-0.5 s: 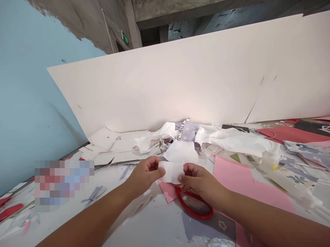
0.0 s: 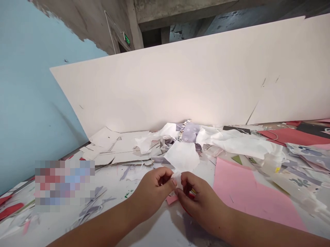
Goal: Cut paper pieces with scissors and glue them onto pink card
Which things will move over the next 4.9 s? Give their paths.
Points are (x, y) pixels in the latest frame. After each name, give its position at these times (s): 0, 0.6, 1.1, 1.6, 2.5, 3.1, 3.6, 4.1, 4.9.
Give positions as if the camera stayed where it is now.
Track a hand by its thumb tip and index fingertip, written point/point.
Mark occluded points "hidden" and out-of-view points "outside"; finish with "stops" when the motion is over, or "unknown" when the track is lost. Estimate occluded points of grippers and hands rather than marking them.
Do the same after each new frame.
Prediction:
left hand: (177, 179)/(176, 184) (173, 172)/(172, 179) (175, 172)/(168, 176) (176, 173)/(172, 174) (175, 173)/(172, 174) (176, 177)/(173, 177) (169, 166)/(167, 170) (170, 169)/(169, 171) (168, 173)/(168, 173)
right hand: (179, 190)/(183, 193) (182, 184)/(181, 174) (178, 172)/(183, 179) (177, 172)/(183, 178) (175, 174)/(182, 178) (176, 175)/(182, 182) (179, 173)/(184, 178) (176, 173)/(182, 177) (183, 175)/(183, 174)

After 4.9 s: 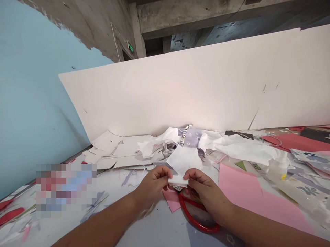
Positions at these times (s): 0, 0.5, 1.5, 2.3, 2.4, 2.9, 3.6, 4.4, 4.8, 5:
left hand: (172, 179)/(171, 178) (170, 178)/(170, 179) (170, 179)/(169, 176) (183, 184)/(177, 180) (182, 184)/(177, 182) (182, 183)/(178, 182) (180, 187)/(177, 182) (177, 185)/(173, 179) (179, 181)/(172, 180) (177, 179)/(171, 180)
right hand: (187, 181)/(186, 180) (185, 185)/(183, 186) (181, 194)/(178, 190) (180, 177)/(182, 189) (180, 177)/(181, 186) (180, 177)/(182, 182) (181, 175)/(184, 179) (180, 177)/(183, 181) (182, 175)/(186, 182) (182, 173)/(186, 181)

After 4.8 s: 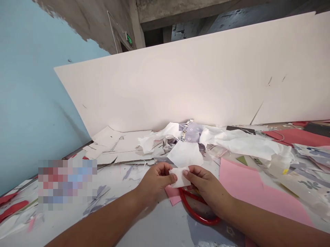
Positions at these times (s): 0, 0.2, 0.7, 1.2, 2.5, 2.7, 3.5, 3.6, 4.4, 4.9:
small white paper piece: (179, 177) (180, 177) (178, 177) (180, 177) (178, 189) (178, 193) (175, 179) (174, 182) (178, 197) (173, 186)
red and yellow scissors: (189, 196) (189, 196) (189, 196) (189, 196) (191, 162) (186, 168) (196, 158) (194, 160) (197, 157) (196, 158)
left hand: (179, 176)/(173, 175) (178, 174)/(172, 175) (176, 173)/(168, 176) (182, 177)/(178, 175) (176, 189)/(169, 179) (179, 195)/(172, 185) (161, 180)/(163, 175) (159, 181)/(162, 177) (171, 183)/(178, 172) (170, 173)/(174, 166)
right hand: (182, 170)/(187, 176) (182, 168)/(186, 176) (181, 171)/(186, 178) (183, 168)/(186, 177) (185, 173)/(188, 181) (183, 192)/(192, 183) (185, 167)/(198, 170) (184, 171)/(197, 171) (190, 164)/(196, 170) (190, 166)/(196, 173)

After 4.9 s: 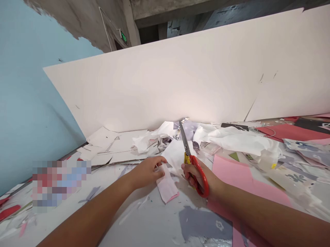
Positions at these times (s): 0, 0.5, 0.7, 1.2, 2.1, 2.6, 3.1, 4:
small white paper piece: (167, 185) (167, 183) (162, 174) (163, 189) (162, 171) (170, 180) (174, 183) (156, 164)
red and yellow scissors: (189, 156) (190, 158) (187, 161) (188, 162) (191, 162) (190, 153) (190, 156) (182, 166)
left hand: (163, 172)/(167, 165) (161, 171)/(166, 161) (156, 163)/(159, 154) (158, 175)/(164, 167) (156, 164)/(156, 161) (168, 169)/(167, 165) (175, 173)/(175, 168) (152, 151)/(156, 150)
right hand: (182, 165)/(189, 170) (178, 166)/(182, 171) (178, 165)/(184, 169) (196, 168)/(197, 167) (197, 170)/(206, 169) (176, 172)/(186, 169) (178, 172)/(187, 170) (176, 172)/(179, 179)

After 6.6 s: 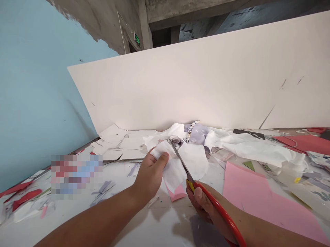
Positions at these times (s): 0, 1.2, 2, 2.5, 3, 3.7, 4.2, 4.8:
left hand: (168, 152)/(169, 145) (167, 151)/(169, 148) (166, 150)/(168, 146) (165, 148)/(165, 151) (167, 150)/(169, 148) (167, 148)/(169, 151) (167, 149)/(169, 146) (167, 150)/(169, 146)

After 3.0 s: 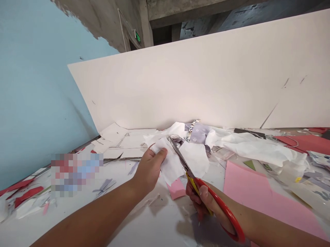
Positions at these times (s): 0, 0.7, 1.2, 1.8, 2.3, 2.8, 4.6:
small white paper piece: (169, 161) (169, 160) (169, 161) (171, 162) (171, 163) (167, 159) (164, 153)
left hand: (167, 148)/(169, 147) (168, 147)/(169, 149) (168, 148)/(170, 145) (168, 148)/(170, 145) (168, 149)/(171, 148) (165, 146)/(169, 148) (169, 148)/(169, 154)
right hand: (200, 184)/(198, 203) (199, 184)/(200, 203) (194, 182)/(194, 201) (191, 181)/(201, 202) (191, 180)/(203, 201) (198, 175)/(187, 193) unknown

